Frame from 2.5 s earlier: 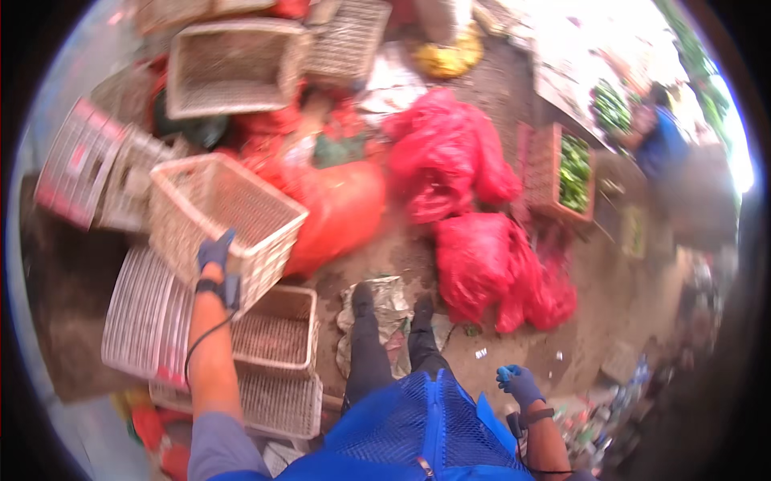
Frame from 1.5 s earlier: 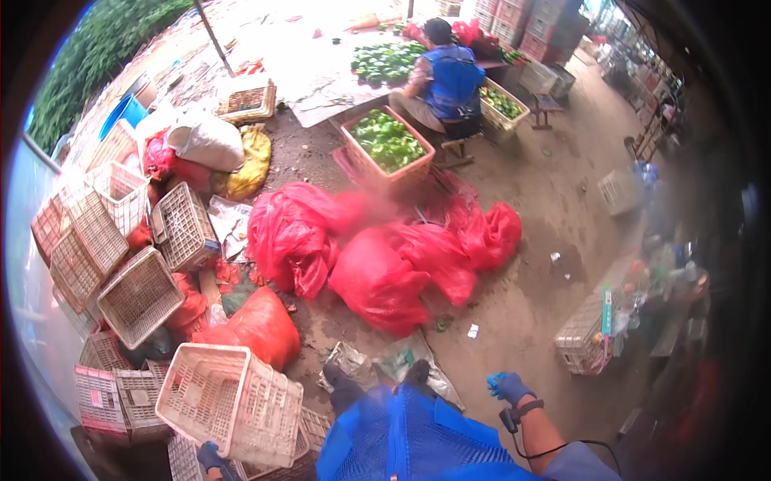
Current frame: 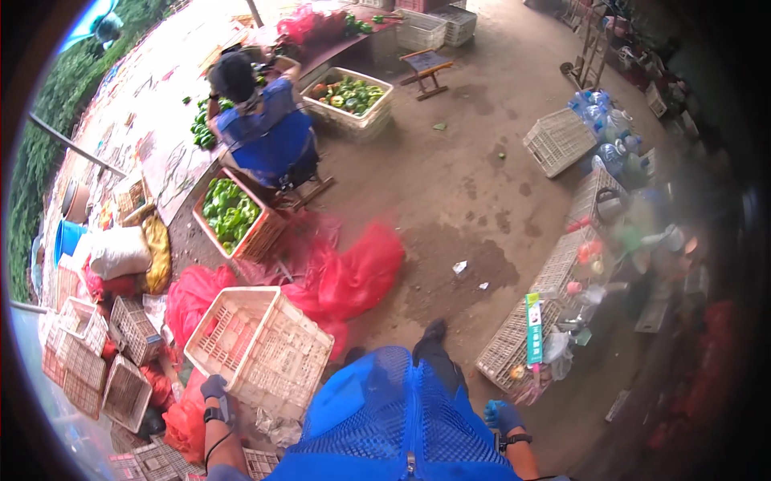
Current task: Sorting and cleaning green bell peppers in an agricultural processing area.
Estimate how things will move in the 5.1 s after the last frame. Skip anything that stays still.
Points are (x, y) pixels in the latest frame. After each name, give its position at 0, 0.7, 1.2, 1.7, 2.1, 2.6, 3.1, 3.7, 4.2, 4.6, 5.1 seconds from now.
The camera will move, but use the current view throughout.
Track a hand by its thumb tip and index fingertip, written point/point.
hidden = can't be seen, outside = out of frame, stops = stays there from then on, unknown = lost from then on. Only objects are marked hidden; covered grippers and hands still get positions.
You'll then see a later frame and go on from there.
empty white plastic crate: (259, 349) (332, 280) (352, 230) (385, 205) (410, 184) (396, 117) (398, 93) (427, 147) (446, 138) (448, 132) (433, 118)
left hand: (222, 383)/(223, 383) (302, 296)/(302, 295) (329, 238)/(328, 239) (381, 212)/(381, 217) (405, 177)/(405, 182) (399, 100)/(392, 99) (414, 77)/(403, 77) (442, 141)/(442, 148) (470, 126)/(467, 132) (474, 119)/(471, 126) (442, 102)/(437, 102)
right hand: (491, 401)/(488, 407) (556, 295)/(552, 299) (565, 220)/(565, 225) (561, 129)/(561, 133) (536, 99)/(537, 103) (512, 62)/(513, 67) (495, 48)/(497, 52) (487, 40)/(489, 43) (492, 42)/(494, 46) (500, 53)/(502, 56) (491, 39)/(492, 41)

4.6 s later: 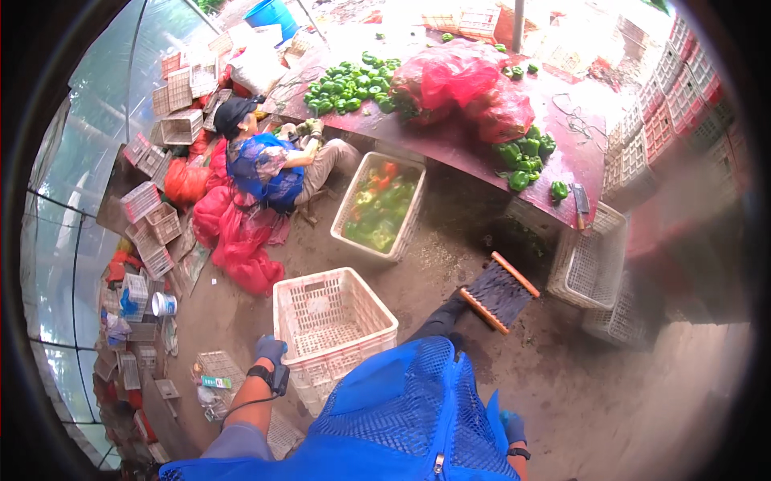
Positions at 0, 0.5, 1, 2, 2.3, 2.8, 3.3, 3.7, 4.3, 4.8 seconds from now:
empty white plastic crate: (331, 331) (333, 312) (384, 267) (456, 240) stops
left hand: (283, 351)/(280, 347) (280, 315)/(283, 310) (314, 262)/(319, 243) (339, 339)/(336, 338) (349, 332)/(347, 331) (323, 285)/(321, 287) (346, 264)/(342, 268) (358, 250)/(359, 255) (329, 253)/(330, 255) (372, 275)/(371, 280)
right hand: (500, 411)/(499, 413) (517, 398)/(513, 400) (486, 393)/(484, 396) (493, 382)/(490, 385) (504, 377)/(502, 380) (463, 356)/(462, 361) (413, 263)/(422, 263) (412, 239)/(423, 242) (382, 241)/(388, 246) (449, 259)/(463, 253)

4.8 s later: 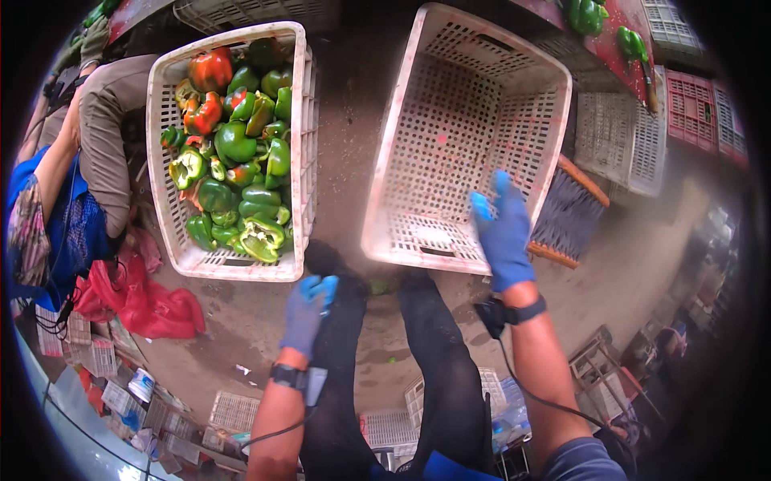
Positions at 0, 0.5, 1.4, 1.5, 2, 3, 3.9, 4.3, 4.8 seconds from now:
empty white plastic crate: (467, 144) (438, 152) (393, 147) stops
left hand: (316, 280)/(317, 277) (341, 251)/(335, 245) (290, 367)/(289, 374) (297, 375)/(294, 383) (423, 402)/(398, 397) (630, 351)/(607, 340) (704, 334)/(678, 322) (724, 292)/(698, 285) unknown
right hand: (471, 200)/(496, 176) (493, 239)/(503, 231) (526, 349)/(529, 341) (529, 348)/(531, 338) (556, 389)/(557, 385) (618, 378)/(613, 374) (706, 286)/(695, 287) (718, 250)/(707, 253) (714, 225)/(702, 230)

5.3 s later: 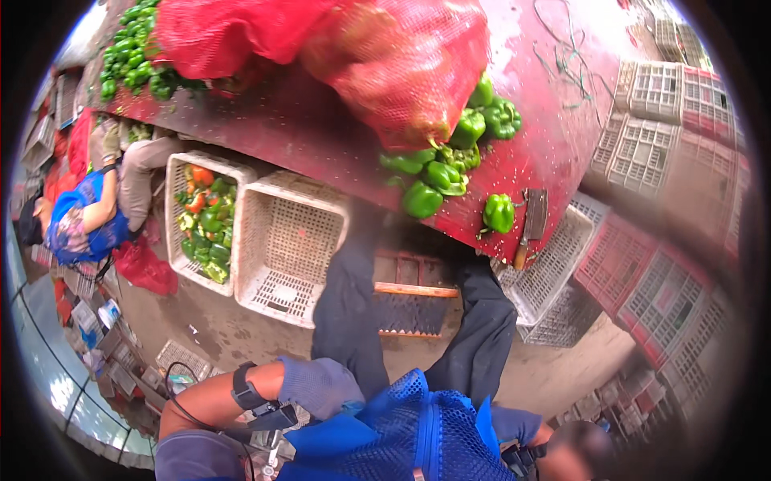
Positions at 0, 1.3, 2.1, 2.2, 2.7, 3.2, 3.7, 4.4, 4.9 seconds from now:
small cut green pepper piece: hidden (450, 183) (459, 181) (462, 184) (465, 187) (471, 183) (477, 187) (480, 195) hidden
green bell pepper half: hidden (441, 196) (441, 196) (441, 196) (441, 196) (449, 185) (452, 187) (456, 185) (456, 205)
left hand: (342, 417)/(343, 407) (448, 233)/(449, 225) (425, 203)/(421, 193) (428, 203)/(423, 190) (437, 184)/(424, 161) (448, 170)/(440, 157) (455, 178)/(446, 161) (452, 177)/(448, 158) (453, 182)/(451, 170)
right hand: (476, 436)/(466, 431) (468, 208)/(480, 193) (466, 179)/(475, 169) (473, 181)/(481, 171) (478, 187)/(487, 170) (483, 181)/(491, 158) (493, 183)/(494, 165) (497, 190)/(498, 173) (471, 191)/(469, 188)

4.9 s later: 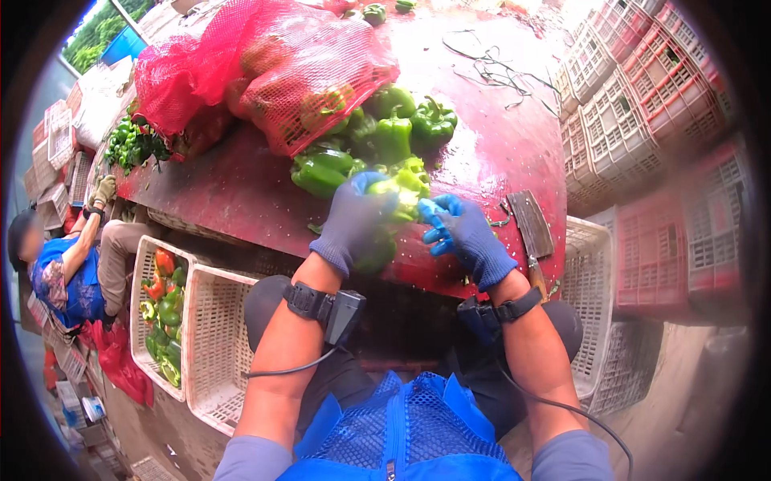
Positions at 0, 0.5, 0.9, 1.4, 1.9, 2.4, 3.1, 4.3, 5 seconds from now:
green bell pepper half: (393, 195) (410, 209) (412, 213) (414, 208) (406, 209) (405, 212) (412, 210) (378, 193) (346, 193)
left hand: (397, 194)/(393, 185) (413, 209)/(408, 202) (410, 211)/(407, 203) (412, 205)/(406, 200) (406, 199)/(405, 204) (406, 198)/(405, 206) (420, 204)/(408, 198) (362, 171)/(370, 161) (335, 180)/(322, 144)
right hand: (426, 202)/(428, 210) (413, 224)/(419, 230) (407, 224)/(415, 226) (408, 225)/(422, 222) (407, 237)/(424, 227) (410, 236)/(426, 229) (417, 227)/(426, 217) (535, 195)/(544, 182) (539, 283)/(535, 271)

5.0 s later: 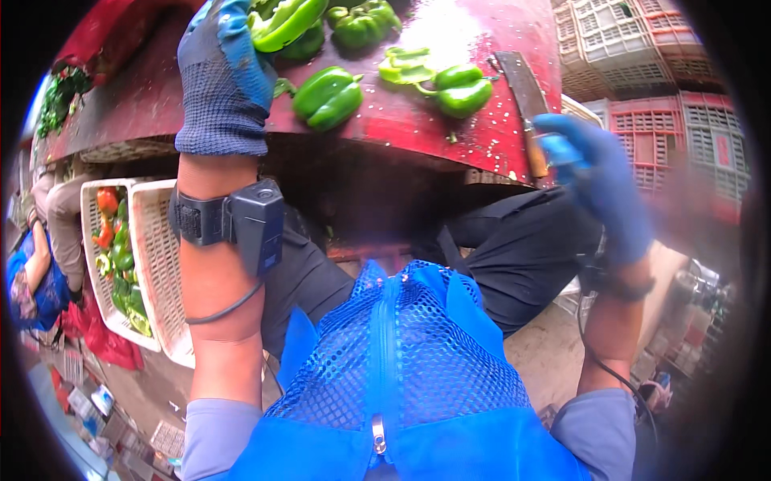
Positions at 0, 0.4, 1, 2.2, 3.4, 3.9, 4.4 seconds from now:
empty white plastic crate: (159, 267) (159, 267) (159, 267) (159, 267) (159, 267) (185, 283) (172, 241)
green bell pepper half: (287, 19) (114, 79) hidden (208, 54) (154, 291) (203, 275) hidden
left hand: (272, 18)/outside (95, 79)/(122, 43) (47, 261)/(43, 241) (192, 57)/(189, 21) (156, 283)/(149, 252) (248, 287)/(258, 286) (304, 214)/(309, 214)
right hand: (548, 146)/(541, 132) (339, 221)/(340, 218) (322, 246)/(323, 247) (314, 209)/(319, 205) (405, 136)/(390, 111) (446, 118)/(437, 100) (473, 124)/(469, 95)

